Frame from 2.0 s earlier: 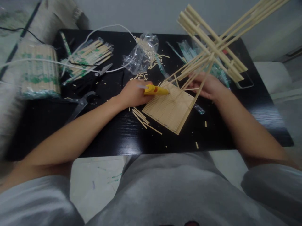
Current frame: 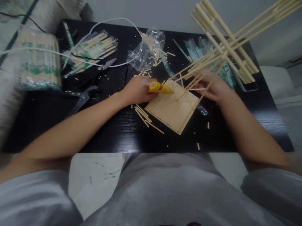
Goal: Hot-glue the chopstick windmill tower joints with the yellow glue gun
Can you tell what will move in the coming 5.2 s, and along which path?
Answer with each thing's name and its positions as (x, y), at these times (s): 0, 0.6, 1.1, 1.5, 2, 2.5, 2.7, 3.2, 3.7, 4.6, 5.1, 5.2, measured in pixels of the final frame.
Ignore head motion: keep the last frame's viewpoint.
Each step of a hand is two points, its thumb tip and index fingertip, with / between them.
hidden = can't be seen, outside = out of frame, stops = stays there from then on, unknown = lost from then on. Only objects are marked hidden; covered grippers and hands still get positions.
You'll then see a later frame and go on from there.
yellow hot glue gun: (160, 88) (161, 88) (161, 88) (161, 88) (157, 91) (153, 91) (153, 91) stops
left hand: (153, 93)/(153, 91) (154, 93)/(154, 91) (155, 94)/(154, 90) (154, 93)/(153, 91) (152, 93)/(148, 94) (150, 92)/(145, 94) stops
right hand: (188, 74)/(193, 75) (188, 74)/(193, 76) (191, 77)/(194, 77) (192, 74)/(190, 76) (186, 75)/(188, 77) (189, 74)/(187, 79) (192, 72)/(189, 79) (191, 71)/(190, 78) (192, 70)/(190, 77) (189, 69)/(190, 77) (185, 71)/(188, 76) (184, 72)/(186, 75)

